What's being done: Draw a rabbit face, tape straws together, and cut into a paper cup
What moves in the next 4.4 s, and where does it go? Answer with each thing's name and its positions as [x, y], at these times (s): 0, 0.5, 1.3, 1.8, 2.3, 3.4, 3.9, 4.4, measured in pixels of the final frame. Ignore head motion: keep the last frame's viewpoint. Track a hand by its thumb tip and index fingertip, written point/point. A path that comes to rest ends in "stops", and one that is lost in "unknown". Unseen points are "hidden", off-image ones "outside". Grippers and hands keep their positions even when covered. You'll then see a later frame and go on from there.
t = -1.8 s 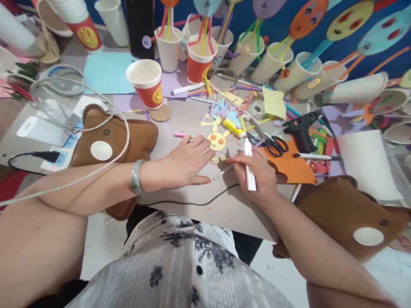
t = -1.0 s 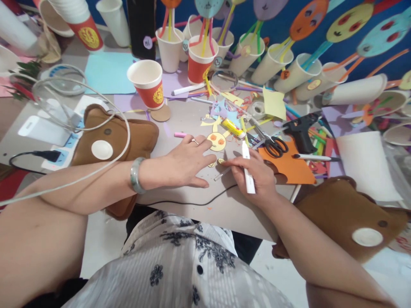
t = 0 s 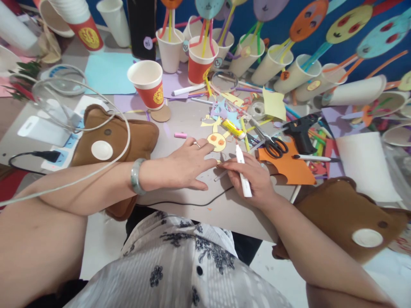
white marker pen: [243, 172] [258, 171] [262, 175] [256, 180] [251, 182] [246, 180] stops
left hand: [206, 185]/[212, 165] [205, 184]/[209, 165] [206, 191]/[213, 170] stops
right hand: [229, 170]/[221, 167] [243, 166]/[235, 163] [251, 175]/[244, 154] [239, 172]/[240, 167] [233, 175]/[235, 174] [231, 173]/[231, 172] stops

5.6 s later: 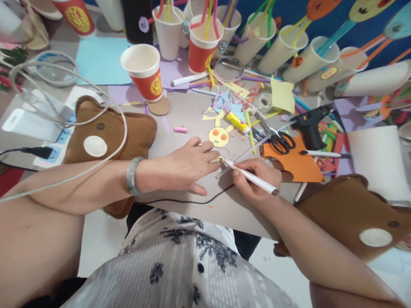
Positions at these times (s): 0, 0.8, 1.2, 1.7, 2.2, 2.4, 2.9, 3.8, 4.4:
white marker pen: [251, 176] [251, 177] [252, 177] [260, 177] [278, 158] [279, 157] [273, 157] [260, 164] [251, 169]
pink marker cap: [180, 129] [180, 129] [180, 129] [180, 129] hidden hidden hidden [205, 155] [217, 163]
left hand: [205, 189]/[213, 167] [204, 190]/[214, 166] [205, 189]/[214, 166] [204, 191]/[213, 166] [203, 139]/[202, 131] [182, 130]/[181, 131] [181, 126]/[182, 129] [206, 159]/[205, 158] [223, 168]/[220, 166]
right hand: [235, 169]/[236, 169] [234, 169]/[235, 170] [235, 169]/[236, 170] [242, 169]/[244, 168] [262, 149]/[265, 150] [262, 147]/[266, 148] [257, 149]/[262, 149] unknown

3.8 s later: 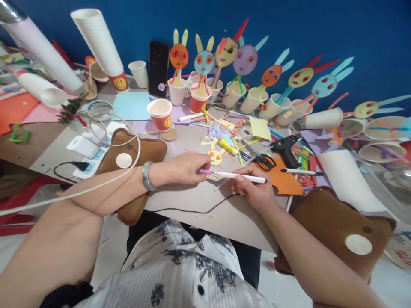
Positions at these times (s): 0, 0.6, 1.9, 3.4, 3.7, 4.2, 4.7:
white marker pen: [247, 178] [240, 181] [226, 201] [273, 164] stops
pink marker cap: [204, 171] [213, 176] hidden [263, 148] stops
small yellow paper circle: [205, 175] [205, 175] [205, 175] [205, 175] [205, 175] [205, 176] [191, 157]
left hand: [205, 174]/[204, 173] [217, 178]/[215, 177] [219, 197]/[211, 193] [199, 189]/[199, 158] [208, 189]/[204, 167] [202, 205]/[214, 187] [191, 170]/[195, 168]

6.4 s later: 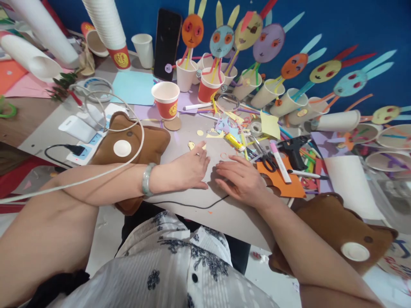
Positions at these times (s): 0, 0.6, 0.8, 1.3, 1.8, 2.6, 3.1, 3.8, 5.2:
yellow glue stick: [234, 142] [234, 142] [234, 142] [234, 142] [234, 142] [228, 137] [200, 142] stops
light blue paper scrap: [227, 128] [227, 128] [227, 128] [227, 128] [227, 128] [227, 128] [223, 125] [229, 126] [257, 109]
left hand: [207, 187]/[208, 159] [203, 168]/[191, 146] [203, 160]/[204, 134] [199, 158]/[204, 129] [209, 168]/[206, 156] [208, 165]/[204, 167] [205, 165]/[203, 167] [205, 168]/[202, 168] [209, 186]/[210, 190]
right hand: [216, 179]/[213, 175] [220, 170]/[218, 165] [220, 170]/[217, 165] [233, 161]/[230, 161] [231, 159]/[235, 162] [236, 144]/[238, 141] [224, 130]/[227, 125] [244, 103]/[243, 102] [252, 111]/[261, 111]

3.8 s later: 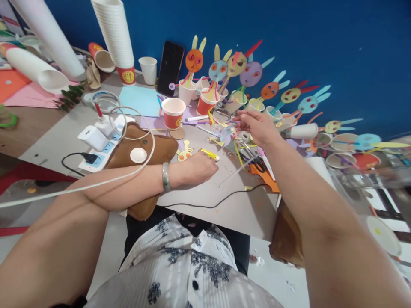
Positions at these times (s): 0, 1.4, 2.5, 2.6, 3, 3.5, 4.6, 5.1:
light blue paper scrap: [226, 135] [249, 122] [253, 141] [251, 143] [235, 158] [224, 160] [233, 168] [234, 172]
thin yellow paper scrap: hidden [269, 120] [253, 162] [250, 163] [238, 178] [233, 178] hidden hidden
left hand: [210, 171]/[207, 172] [215, 188]/[216, 191] [220, 177]/[217, 166] [224, 179]/[220, 168] [240, 162]/[224, 174] [224, 167]/[220, 178] [229, 175]/[227, 180] [233, 173]/[224, 179]
right hand: [238, 117]/[237, 116] [245, 123]/[252, 123] [244, 155]/[247, 159] [242, 157]/[246, 161] [230, 168]/[230, 171] [225, 170]/[225, 170] [240, 160]/[242, 162] [246, 158]/[249, 159]

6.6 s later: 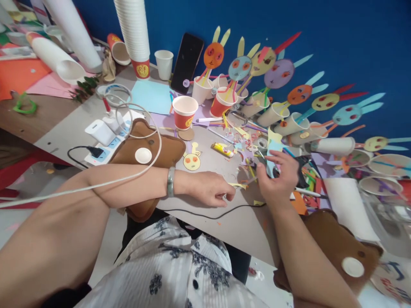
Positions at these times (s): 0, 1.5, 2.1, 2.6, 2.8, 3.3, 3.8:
light blue paper scrap: [274, 157] [279, 148] stops
left hand: [223, 203]/[228, 203] [225, 199]/[225, 201] [246, 198]/[245, 202] [241, 194]/[236, 193] [239, 192]/[236, 191] [244, 167]/[244, 165] [236, 130]/[238, 137]
right hand: [260, 163]/[265, 158] [252, 156]/[255, 161] [237, 164]/[240, 169] [245, 146]/[244, 148] [237, 140]/[237, 140] [237, 136]/[237, 138] [243, 144]/[242, 144]

